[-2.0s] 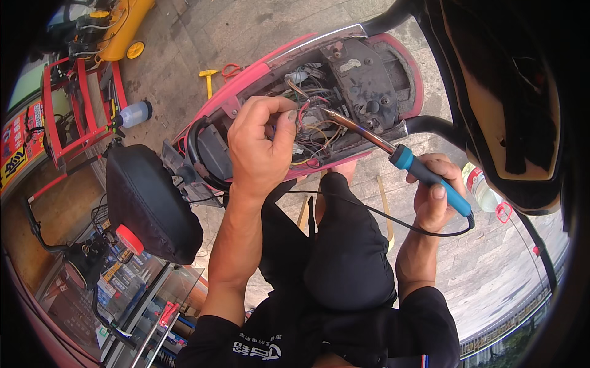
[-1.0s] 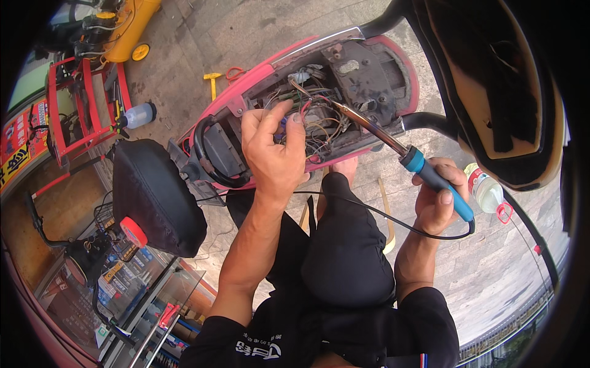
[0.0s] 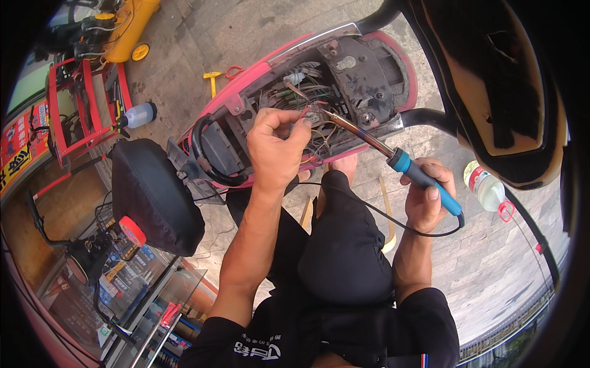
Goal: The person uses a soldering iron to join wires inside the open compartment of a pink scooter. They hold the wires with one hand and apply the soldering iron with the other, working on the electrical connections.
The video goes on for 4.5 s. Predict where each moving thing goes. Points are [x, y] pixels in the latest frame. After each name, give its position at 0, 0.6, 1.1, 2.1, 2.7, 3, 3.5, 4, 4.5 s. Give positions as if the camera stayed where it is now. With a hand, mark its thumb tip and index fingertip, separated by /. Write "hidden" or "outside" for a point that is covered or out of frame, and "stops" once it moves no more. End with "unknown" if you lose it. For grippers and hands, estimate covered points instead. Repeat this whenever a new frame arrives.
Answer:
blue-handled soldering iron: [399, 161] [398, 160] [397, 156] [395, 156] [395, 158] [395, 156] [394, 155] [395, 157] [422, 170]
right hand: [434, 193]/[424, 166] [433, 191]/[423, 166] [433, 186]/[422, 161] [432, 183]/[420, 160] [432, 185]/[421, 161] [431, 183]/[420, 159] [431, 183]/[420, 159] [432, 184]/[419, 162] [456, 207]/[447, 174]

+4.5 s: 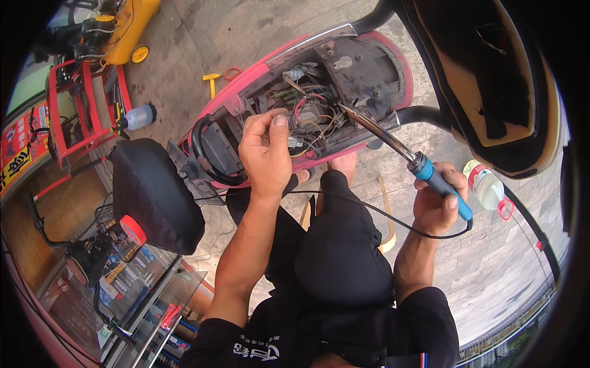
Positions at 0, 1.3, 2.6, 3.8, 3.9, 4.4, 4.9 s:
blue-handled soldering iron: [420, 167] [433, 182] [425, 171] [410, 162] [410, 162] [402, 161] [401, 161]
red electrical wire: [301, 102] [301, 102] [301, 102] [311, 95] stops
left hand: [283, 117]/[284, 112] [312, 144]/[317, 139] [286, 114]/[279, 103] [300, 107]/[297, 97] [300, 109]/[297, 100] [300, 113]/[299, 105] [302, 114]/[300, 106]
right hand: [454, 202]/[446, 170] [459, 225]/[458, 191] [456, 211]/[451, 177] [443, 199]/[436, 168] [442, 199]/[435, 168] [434, 197]/[428, 168] [433, 198]/[427, 168]

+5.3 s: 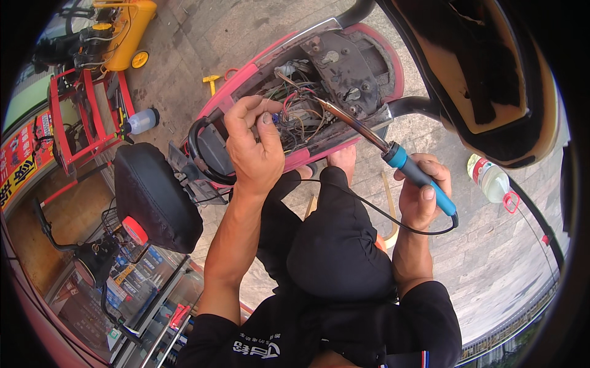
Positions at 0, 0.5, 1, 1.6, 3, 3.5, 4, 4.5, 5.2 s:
blue-handled soldering iron: [395, 155] [384, 153] [380, 150] [378, 149] stops
left hand: [265, 114]/[262, 99] [266, 119]/[262, 110] [266, 117]/[262, 111] [278, 109]/[270, 107] [280, 109]/[273, 107] stops
right hand: [429, 192]/[422, 163] [417, 185]/[410, 159] [412, 183]/[407, 155] [410, 182]/[406, 155] stops

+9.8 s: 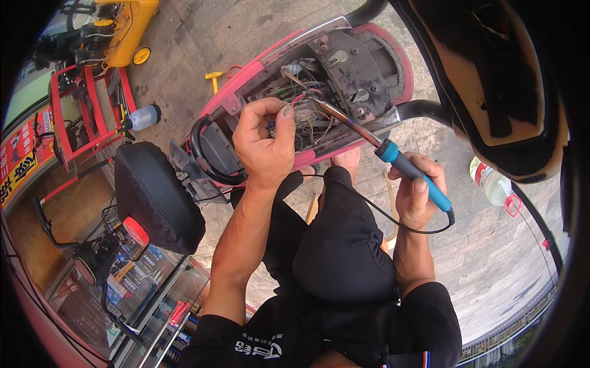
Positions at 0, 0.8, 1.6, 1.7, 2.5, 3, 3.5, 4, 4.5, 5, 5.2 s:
blue-handled soldering iron: [387, 151] [405, 164] [411, 164] [411, 164] [409, 163] [387, 156] stops
right hand: [420, 183]/[415, 159] [436, 210]/[435, 174] [442, 208]/[440, 174] [442, 207]/[440, 173] [441, 206]/[438, 172] [419, 189]/[415, 162] stops

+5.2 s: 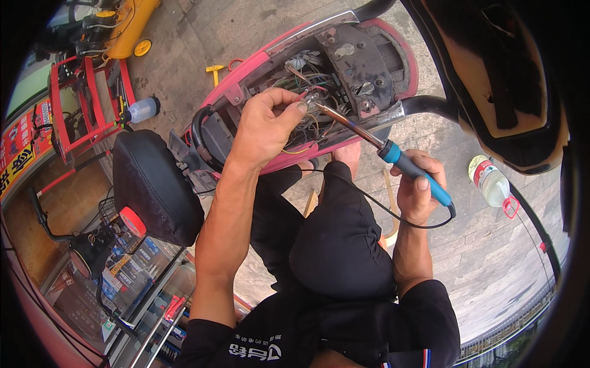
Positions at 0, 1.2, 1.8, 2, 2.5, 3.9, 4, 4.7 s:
right hand: [421, 183]/[416, 157] [423, 177]/[415, 156] [423, 182]/[417, 158] [422, 180]/[418, 153] [422, 179]/[417, 155] [419, 180]/[412, 157] [413, 185]/[411, 160] [401, 183]/[402, 165]

